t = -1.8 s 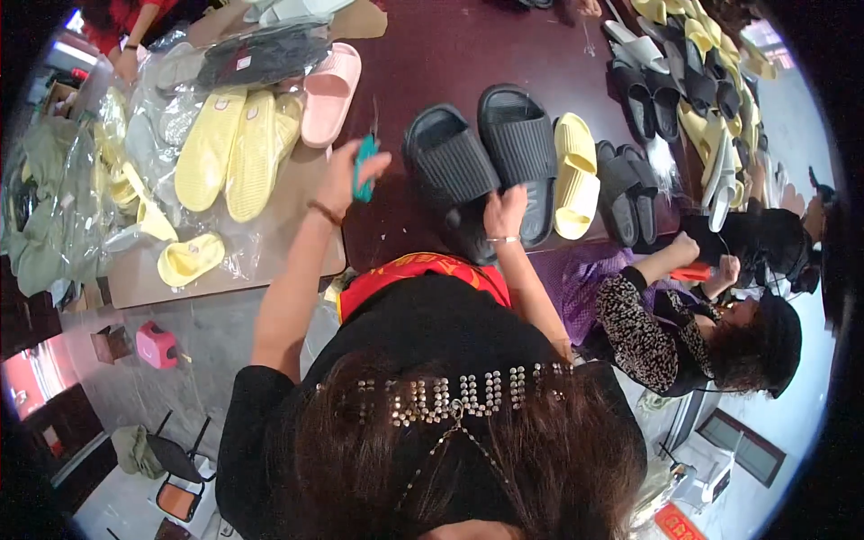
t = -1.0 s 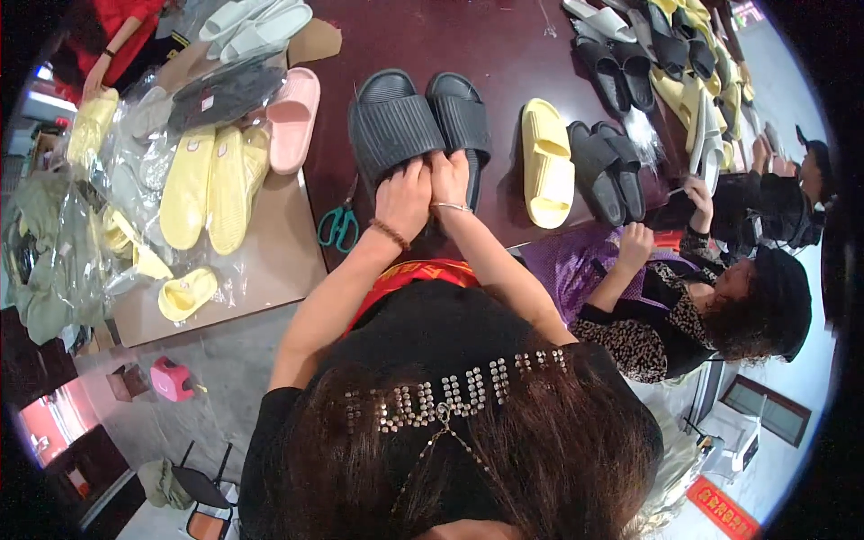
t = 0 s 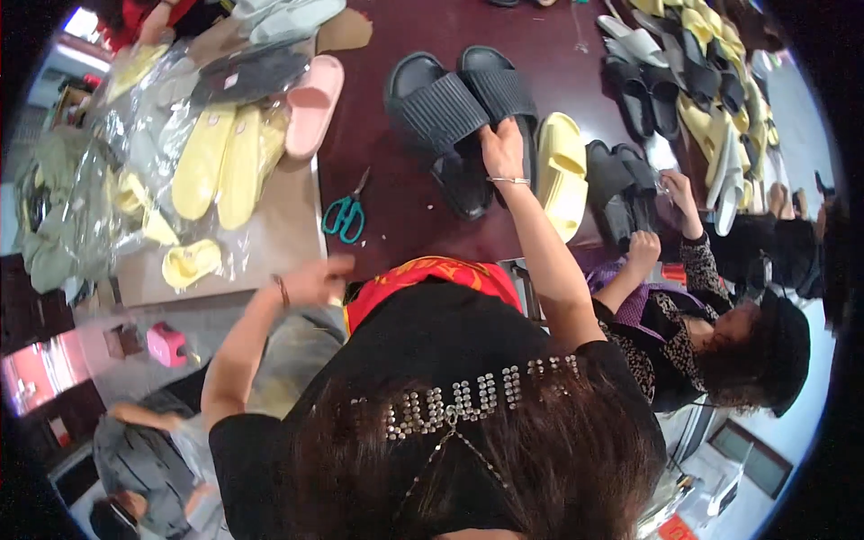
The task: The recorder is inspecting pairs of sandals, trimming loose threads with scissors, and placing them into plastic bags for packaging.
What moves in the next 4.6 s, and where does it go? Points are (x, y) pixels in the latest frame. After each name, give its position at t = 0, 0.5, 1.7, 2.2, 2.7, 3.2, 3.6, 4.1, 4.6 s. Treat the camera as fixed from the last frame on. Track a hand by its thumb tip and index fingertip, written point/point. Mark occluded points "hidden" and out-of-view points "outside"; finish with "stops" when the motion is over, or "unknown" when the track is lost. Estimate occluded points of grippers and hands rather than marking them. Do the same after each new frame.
black ribbed slide sandal: (439, 128) (421, 200) (410, 169) (588, 94) (591, 92) (578, 84) stops
black ribbed slide sandal: (501, 105) (465, 160) (441, 124) (603, 77) (578, 95) (571, 86) stops
pink slide sandal: (313, 105) (313, 105) (313, 105) (313, 105) (313, 105) (317, 107) (441, 132) (494, 175) (511, 143)
pink slide sandal: hidden hidden hidden hidden hidden hidden (401, 112) (427, 126) (437, 58)
left hand: (347, 286)/(355, 261) (377, 163)/(372, 138) (394, 213)/(370, 176) (367, 235)/(366, 221) (353, 234)/(350, 225) (321, 136)/(313, 137) (423, 188)/(419, 175) (410, 146)/(414, 129) (447, 85)/(438, 85)
right hand: (479, 129)/(488, 131) (453, 177)/(466, 161) (431, 198)/(439, 171) (600, 120)/(604, 110) (634, 109)/(632, 106) (577, 95)/(577, 88) (458, 135)/(460, 127) (507, 184)/(511, 176) (521, 167)/(524, 156)

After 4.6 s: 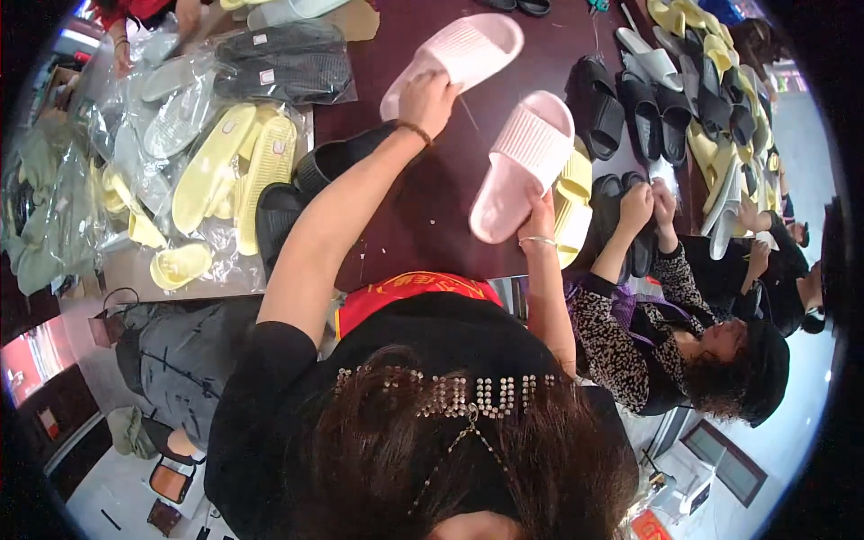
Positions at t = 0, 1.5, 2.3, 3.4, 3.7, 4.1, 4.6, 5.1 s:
teal-handled scissors: (344, 230) (344, 230) (356, 248) (407, 221) (323, 227) (362, 261) (375, 272) (387, 257)
pink slide sandal: (522, 165) (502, 186) (502, 186) (502, 186) (502, 186) (502, 186) (489, 157) (570, 162)
pink slide sandal: (454, 65) (445, 153) (423, 172) (423, 172) (423, 172) (423, 172) (430, 157) (520, 119)
left hand: (461, 95)/(451, 93) (319, 125)/(341, 92) (344, 264)/(350, 236) (421, 231)/(418, 213) (339, 230)/(331, 200) (364, 273)/(364, 242) (368, 281)/(379, 252) (380, 261)/(391, 237)
right hand: (528, 185)/(531, 172) (450, 213)/(455, 186) (442, 226)/(445, 203) (490, 204)/(489, 202) (352, 331)/(349, 330) (414, 267)/(405, 266) (460, 148)/(485, 147) (556, 147)/(540, 137)

